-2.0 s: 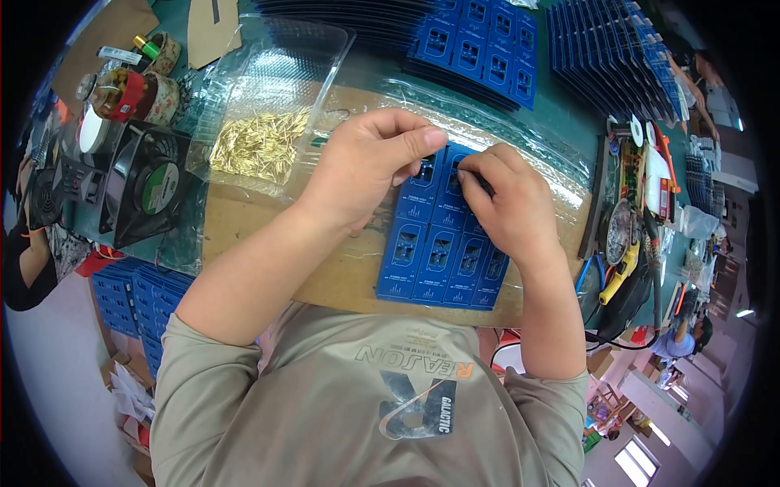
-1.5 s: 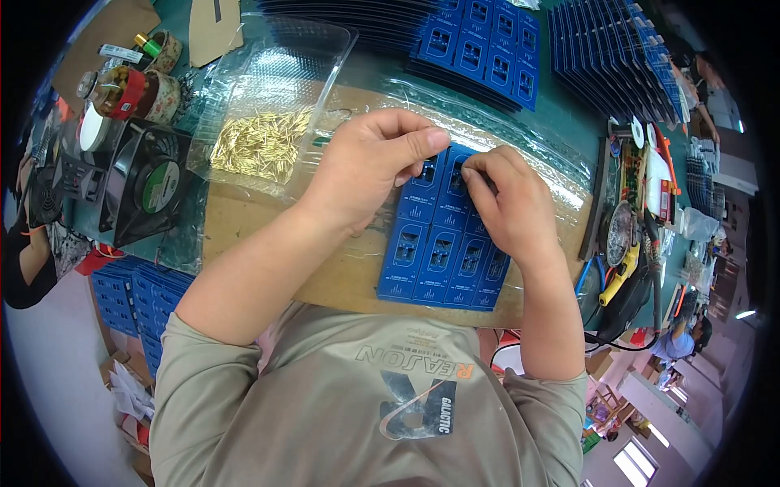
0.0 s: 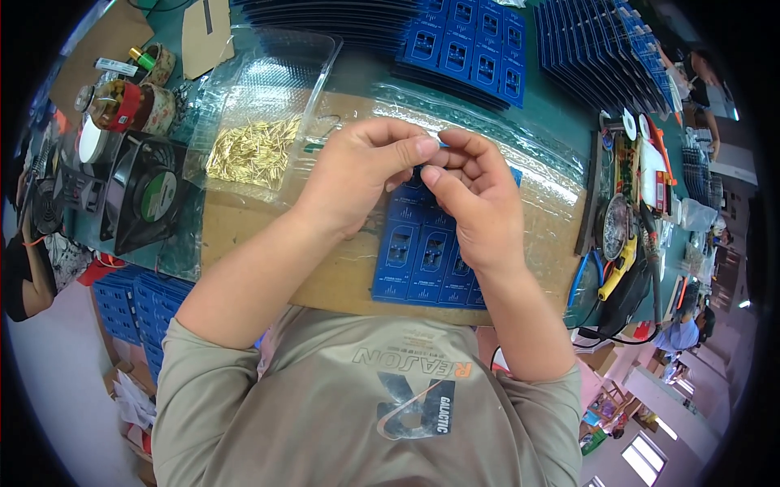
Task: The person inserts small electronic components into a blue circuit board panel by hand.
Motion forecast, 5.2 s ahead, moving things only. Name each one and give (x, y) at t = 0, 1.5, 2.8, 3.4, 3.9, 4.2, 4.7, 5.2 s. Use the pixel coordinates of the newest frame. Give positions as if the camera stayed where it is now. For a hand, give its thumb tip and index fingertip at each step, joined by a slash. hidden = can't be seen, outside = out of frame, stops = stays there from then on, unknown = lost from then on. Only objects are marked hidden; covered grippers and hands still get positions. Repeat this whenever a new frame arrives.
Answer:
right hand: (432, 165)/(440, 134) (458, 174)/(453, 142) (437, 167)/(446, 129) (451, 157)/(454, 127) (454, 174)/(453, 140) (441, 170)/(439, 133) (434, 168)/(428, 133) (428, 166)/(423, 142)

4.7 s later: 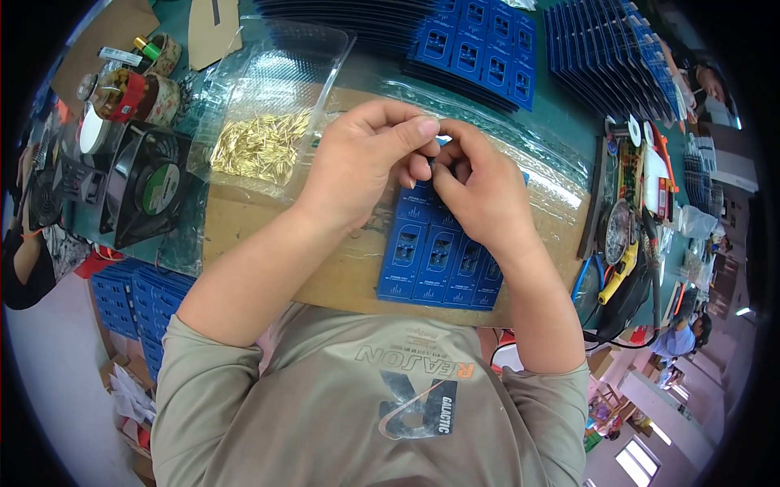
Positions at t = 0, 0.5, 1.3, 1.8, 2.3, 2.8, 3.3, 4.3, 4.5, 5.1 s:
small gold metal pin: hidden hidden hidden (448, 151) (450, 155) (423, 162) (418, 173) hidden hidden hidden
small gold metal pin: hidden hidden hidden hidden hidden hidden hidden (454, 155) (444, 156) (427, 164)
left hand: (428, 122)/(429, 126) (431, 130)/(431, 126) (440, 137)/(437, 138) (442, 145)/(442, 152) (430, 125)/(431, 135) (422, 119)/(424, 122) (433, 127)/(430, 129) (445, 157)/(439, 153) (432, 128)/(433, 129) (421, 118)/(432, 123)
right hand: (443, 168)/(438, 133) (438, 166)/(433, 142) (473, 160)/(475, 137) (457, 163)/(452, 144) (458, 165)/(458, 154) (435, 176)/(439, 169) (431, 178)/(434, 173) (467, 157)/(466, 149) (454, 162)/(457, 158) (438, 168)/(443, 165)

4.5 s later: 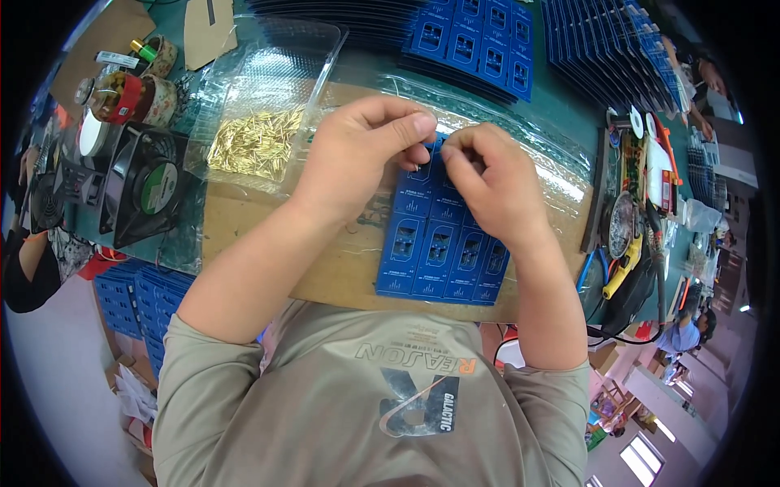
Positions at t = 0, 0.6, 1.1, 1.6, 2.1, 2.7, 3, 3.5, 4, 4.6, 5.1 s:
small gold metal pin: (441, 149) (424, 157) (418, 156) hidden hidden hidden hidden hidden hidden hidden hidden
right hand: (451, 155)/(455, 150) (436, 161)/(442, 158) (431, 164)/(434, 155) (448, 131)/(440, 149) (445, 144)/(443, 146) (433, 159)/(440, 156) (431, 157)/(438, 156) (424, 159)/(431, 154) (458, 139)/(460, 122) (446, 138)/(449, 135) (427, 152)/(432, 148)

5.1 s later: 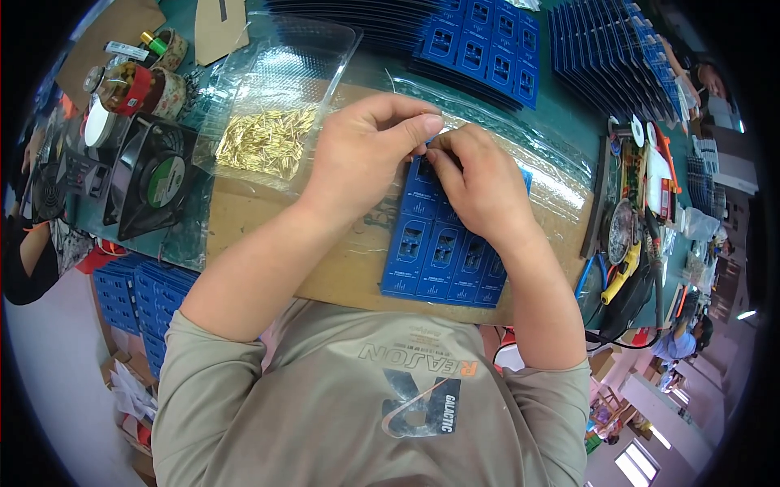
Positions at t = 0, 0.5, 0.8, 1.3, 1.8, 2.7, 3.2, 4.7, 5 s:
small gold metal pin: hidden hidden hidden hidden hidden (458, 150) (458, 151) (427, 235) (424, 238)
left hand: (435, 121)/(436, 118) (439, 124)/(437, 118) (439, 129)/(438, 123) (447, 158)/(443, 149) (446, 177)/(441, 165) (452, 154)/(449, 154) (451, 148)/(449, 150) (449, 132)/(445, 131) (451, 134)/(448, 135)
right hand: (435, 156)/(440, 152) (428, 164)/(433, 158) (443, 160)/(445, 152) (459, 159)/(464, 147) (462, 175)/(468, 167) (467, 157)/(461, 156) (467, 155)/(456, 153) (438, 241)/(440, 236) (435, 244)/(436, 238)

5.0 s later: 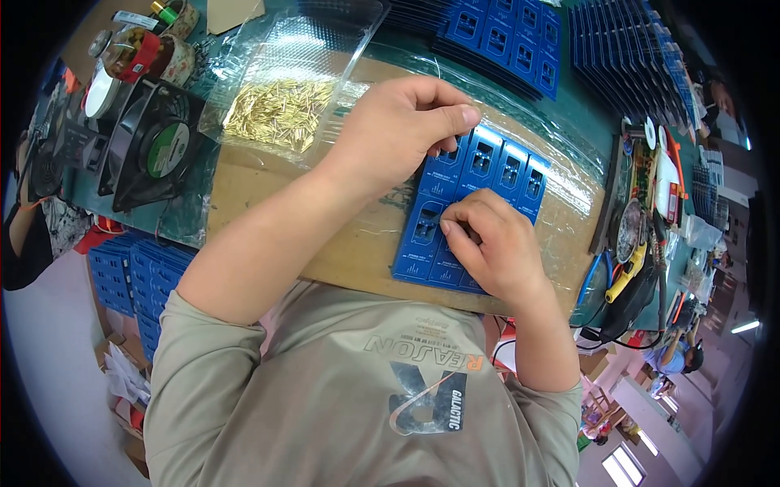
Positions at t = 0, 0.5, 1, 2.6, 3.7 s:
left hand: (476, 115)/(471, 117) (479, 122)/(473, 123) (484, 154)/(479, 151) (483, 133)/(479, 131) (485, 133)/(482, 131)
right hand: (450, 228)/(452, 222) (445, 236)/(447, 232) (503, 158)/(503, 149) (438, 232)/(440, 224) (442, 241)/(444, 233)

